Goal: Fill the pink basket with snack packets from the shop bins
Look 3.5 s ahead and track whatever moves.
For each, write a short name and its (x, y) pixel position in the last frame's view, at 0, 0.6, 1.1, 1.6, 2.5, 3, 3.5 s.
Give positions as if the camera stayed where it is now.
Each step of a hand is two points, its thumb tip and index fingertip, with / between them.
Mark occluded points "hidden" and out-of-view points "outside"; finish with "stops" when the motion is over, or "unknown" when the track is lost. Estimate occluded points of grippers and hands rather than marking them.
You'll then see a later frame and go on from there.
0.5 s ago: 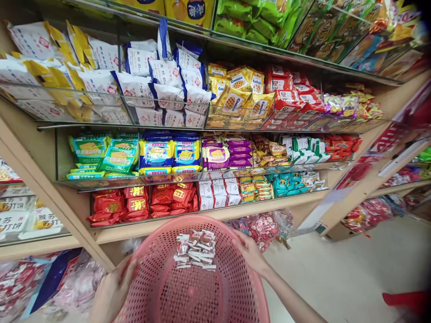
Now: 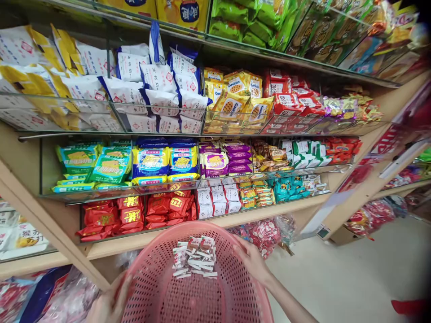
pink plastic basket: (194, 292) (193, 306) outside outside (191, 322) stops
bunch of small white and brown snack packets: (195, 257) (195, 257) (194, 283) (195, 273) (194, 265) (191, 269) (192, 268)
left hand: (130, 280)/(132, 275) (129, 285)/(129, 278) (180, 314)/(172, 310) (190, 309)/(178, 309) (186, 250)/(178, 262) (183, 251)/(177, 264) unknown
right hand: (235, 245)/(231, 234) (233, 248)/(229, 237) (236, 260)/(232, 249) (236, 252)/(233, 240) (231, 246)/(230, 235) (181, 260)/(187, 250) (194, 261)/(192, 250)

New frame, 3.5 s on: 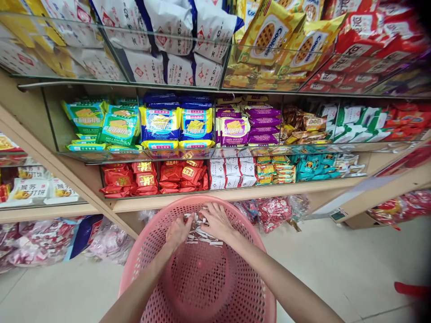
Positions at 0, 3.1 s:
bunch of small white and brown snack packets: (201, 230) (183, 233)
purple cracker packet: (233, 129) (197, 228)
right hand: (202, 224)/(201, 215) (201, 246)/(188, 211)

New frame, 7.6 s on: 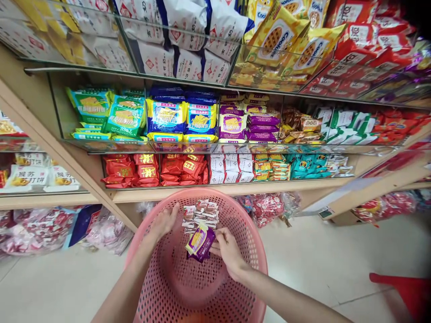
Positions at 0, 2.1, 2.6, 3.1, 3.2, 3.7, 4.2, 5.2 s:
purple cracker packet: (263, 119) (263, 119) (263, 119) (263, 119) (263, 119) (263, 119) (263, 117) (232, 195)
right hand: (215, 230)/(217, 236) (216, 248)/(218, 246) (206, 246)/(206, 240) (248, 181)/(244, 174) (273, 144)/(270, 135) (283, 111)/(290, 123) (273, 113)/(279, 118) unknown

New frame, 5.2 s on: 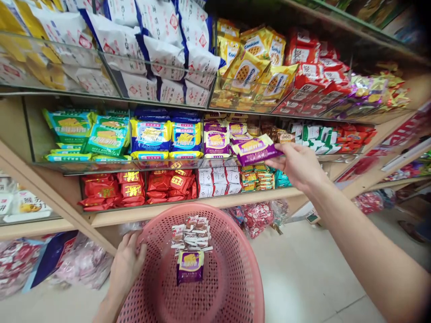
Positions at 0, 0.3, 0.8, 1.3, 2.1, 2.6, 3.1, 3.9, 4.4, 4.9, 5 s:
purple cracker packet: (221, 205) (208, 244) (189, 263) stops
purple cracker packet: (216, 141) (216, 141) (216, 141) (216, 141) (216, 141) (216, 141) (216, 141) (216, 141) (215, 140) (218, 136) (221, 133)
left hand: (144, 240)/(144, 232) (144, 243)/(145, 237) (143, 247)/(145, 243) (140, 246)/(142, 242) (134, 244)/(136, 242) stops

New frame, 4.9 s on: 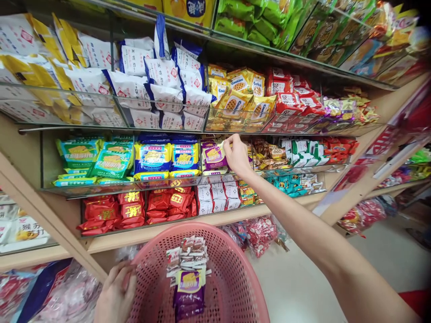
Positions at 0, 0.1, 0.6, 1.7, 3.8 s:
purple cracker packet: (215, 156) (218, 153) (206, 258) (190, 281) (191, 278)
right hand: (227, 141)/(227, 145) (232, 139)/(231, 143) (218, 233)/(218, 239) (204, 261)/(205, 270) (252, 157)/(256, 163)

